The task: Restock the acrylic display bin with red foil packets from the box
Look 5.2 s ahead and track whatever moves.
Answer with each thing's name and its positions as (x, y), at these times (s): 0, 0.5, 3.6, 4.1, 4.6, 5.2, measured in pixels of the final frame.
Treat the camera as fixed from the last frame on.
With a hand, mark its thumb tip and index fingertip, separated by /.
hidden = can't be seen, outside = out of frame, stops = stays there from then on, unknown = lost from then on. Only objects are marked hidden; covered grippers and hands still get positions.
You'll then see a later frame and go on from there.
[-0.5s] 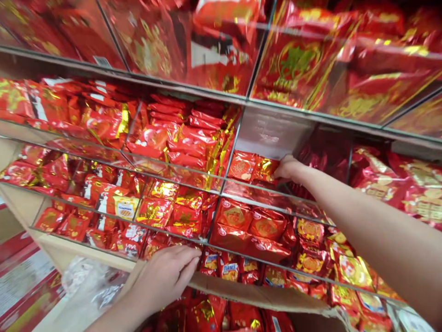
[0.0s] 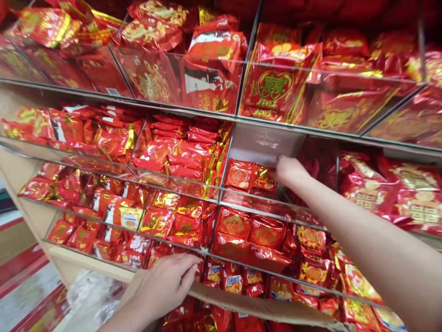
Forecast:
left hand: (194, 266)/(201, 265) (200, 279)/(212, 274) (189, 257)/(194, 259) (190, 258)/(193, 259) (189, 258)/(194, 258) (264, 313)/(262, 294)
right hand: (271, 173)/(278, 162) outside (283, 180)/(290, 184) outside/(266, 319) unknown

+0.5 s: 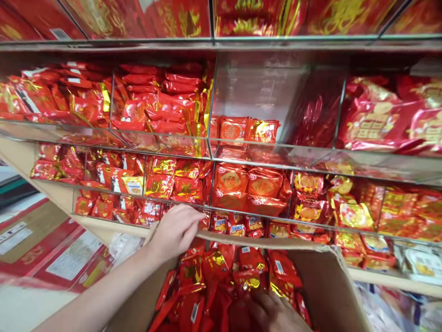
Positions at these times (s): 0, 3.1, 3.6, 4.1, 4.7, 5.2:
red foil biscuit packet: hidden hidden hidden hidden (253, 245) (314, 200)
left hand: (197, 225)/(208, 221) (188, 212)/(193, 213) (188, 212)/(193, 214) (187, 212)/(193, 212) (250, 239)/(251, 228) (214, 214)/(221, 208)
right hand: (257, 326)/(246, 309) (271, 125)/(279, 129) (278, 266)/(262, 252) unknown

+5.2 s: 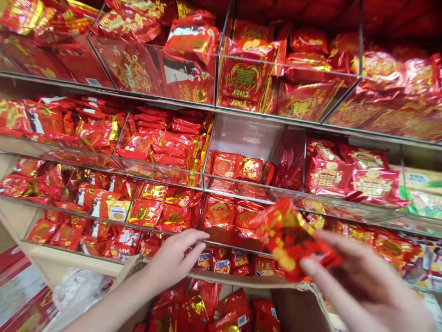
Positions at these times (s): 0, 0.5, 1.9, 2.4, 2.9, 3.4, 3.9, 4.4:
red foil biscuit packet: (294, 240) (268, 165) hidden hidden hidden hidden hidden hidden
red and gold foil packet: hidden hidden hidden hidden hidden hidden outside (260, 273)
left hand: (204, 248)/(211, 242) (196, 259)/(203, 257) (194, 261)/(197, 265) (195, 257)/(200, 260) (198, 293)/(207, 287) (202, 319)/(207, 304) outside/(235, 330) (214, 303)/(221, 272)
right hand: (306, 269)/(311, 235) (264, 158)/(270, 156) (229, 161)/(234, 170) (221, 159)/(239, 157) outside outside/(234, 330) (241, 319)/outside (277, 280)/(282, 242)

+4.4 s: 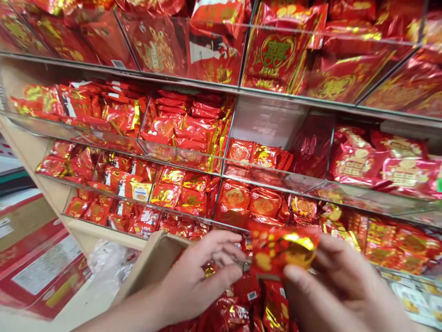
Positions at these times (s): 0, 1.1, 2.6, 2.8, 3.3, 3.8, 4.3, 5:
red and gold foil packet: (283, 249) (263, 160) (266, 160) (266, 160) (266, 160) (266, 160) (266, 160) hidden
red and gold foil packet: hidden hidden hidden hidden (238, 301) (268, 271) (311, 169) (263, 160)
left hand: (239, 271)/(243, 247) (199, 234)/(205, 235) (201, 236)/(206, 235) (200, 239)/(205, 238) (237, 322)/(241, 264) (270, 260)/(269, 253) (216, 230)/(229, 236) (194, 231)/(200, 234)
right hand: (301, 255)/(306, 223) (266, 167)/(266, 155) (229, 303)/(219, 302) (211, 284)/(212, 279) (243, 300)/(248, 304) (278, 252)/(273, 233) (306, 190)/(308, 174) (266, 167)/(273, 154)

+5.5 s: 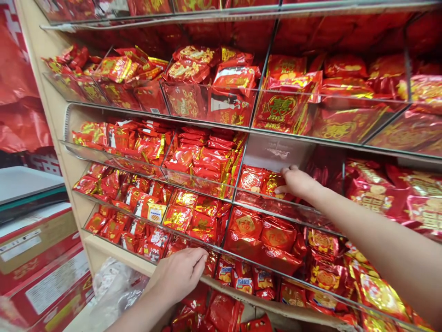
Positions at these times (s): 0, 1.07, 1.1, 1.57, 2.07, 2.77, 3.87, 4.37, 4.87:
red and gold foil packet: (275, 184) (283, 193) stops
red foil packet with double-happiness print: hidden (199, 309) (201, 305) (226, 304) (282, 303) (274, 180) (253, 186) stops
left hand: (205, 258)/(209, 264) outside/(203, 323) outside/(202, 315) outside (257, 329)/(264, 271) (221, 328)/(234, 314) outside outside/(204, 328) outside/(210, 293)
right hand: (276, 189)/(283, 179) outside outside outside outside/(293, 315) (275, 184)/(284, 177) (253, 178)/(264, 175) outside outside

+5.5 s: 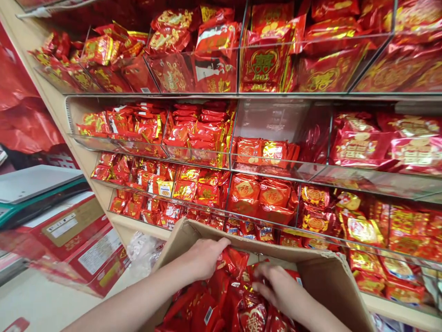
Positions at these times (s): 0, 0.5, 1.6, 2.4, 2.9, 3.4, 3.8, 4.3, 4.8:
red foil biscuit packet: (231, 259) (250, 253) (247, 148) (250, 152) stops
red and gold foil packet: hidden hidden hidden hidden hidden (261, 249) (267, 232) (315, 125) (288, 150)
left hand: (215, 267)/(232, 245) (251, 245)/(245, 237) (197, 220)/(200, 226) (196, 232)/(204, 226) (215, 291)/(228, 267) (259, 261)/(255, 230) (260, 242)/(254, 232) (208, 215)/(213, 212) (203, 222)/(209, 221)
right hand: (256, 285)/(253, 279) (261, 260)/(259, 264) (252, 153)/(256, 151) unknown

